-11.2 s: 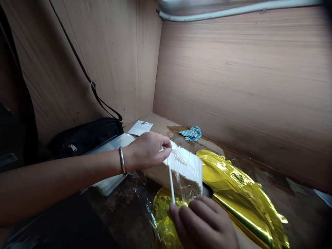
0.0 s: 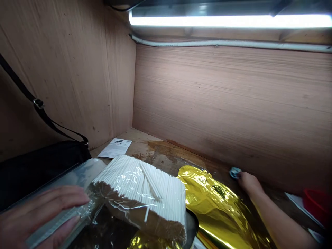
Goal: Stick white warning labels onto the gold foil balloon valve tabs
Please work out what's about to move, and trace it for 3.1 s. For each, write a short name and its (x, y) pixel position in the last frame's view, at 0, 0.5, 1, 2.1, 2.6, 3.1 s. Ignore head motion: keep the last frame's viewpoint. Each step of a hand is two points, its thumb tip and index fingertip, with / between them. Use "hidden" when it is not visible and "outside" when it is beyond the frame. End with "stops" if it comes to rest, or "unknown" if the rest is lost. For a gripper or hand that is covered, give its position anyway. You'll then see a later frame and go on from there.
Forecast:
blue patterned cloth: (236, 173) (236, 180) (237, 192) (147, 150) (143, 141) (137, 144)

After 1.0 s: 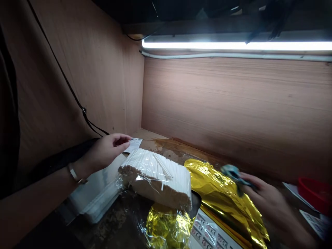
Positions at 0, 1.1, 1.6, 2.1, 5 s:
blue patterned cloth: (233, 174) (158, 146) (153, 138) (148, 141) (148, 141)
plastic-wrapped bundle of white straws: (157, 178) (157, 178) (157, 178) (157, 178) (236, 162)
left hand: (133, 142)/(132, 140) (154, 147)/(156, 144) (154, 140)/(154, 139) (135, 140)/(131, 145) (217, 149)/(217, 151)
right hand: (240, 182)/(237, 178) (204, 177)/(201, 176) unknown

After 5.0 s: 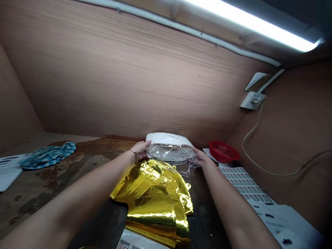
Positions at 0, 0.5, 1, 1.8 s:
plastic-wrapped bundle of white straws: (170, 148) (181, 148) (179, 148) (177, 149)
left hand: (152, 140)/(153, 142) (164, 140)/(163, 142) (160, 141)/(158, 141) (125, 164)/(123, 161)

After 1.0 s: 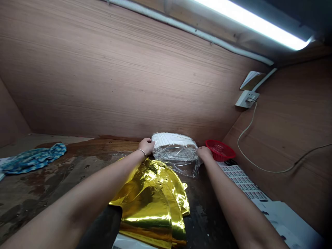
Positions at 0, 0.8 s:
left hand: (155, 141)/(154, 141) (118, 165)/(117, 162)

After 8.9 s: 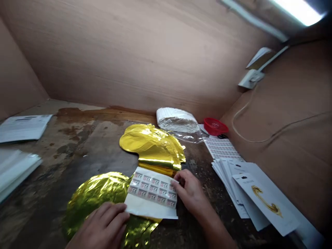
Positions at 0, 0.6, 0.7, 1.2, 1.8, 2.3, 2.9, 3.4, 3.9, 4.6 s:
sheet of white CE warning labels: (153, 194) (149, 231) (149, 238) outside (149, 239) (145, 239) (146, 239) (140, 236) (139, 229) (131, 229)
left hand: (125, 227)/(131, 218) outside/(117, 222) outside/(115, 239) outside outside outside outside (84, 243)/(91, 242) (90, 237)/(96, 236) outside/(90, 208)
right hand: (175, 180)/(176, 183) (163, 201)/(168, 202) (161, 205)/(163, 204) (152, 234)/(151, 238) (150, 218)/(153, 218) (151, 216)/(154, 217) (149, 216)/(152, 215) (171, 192)/(169, 188) (154, 216)/(156, 219) (151, 217)/(162, 216)

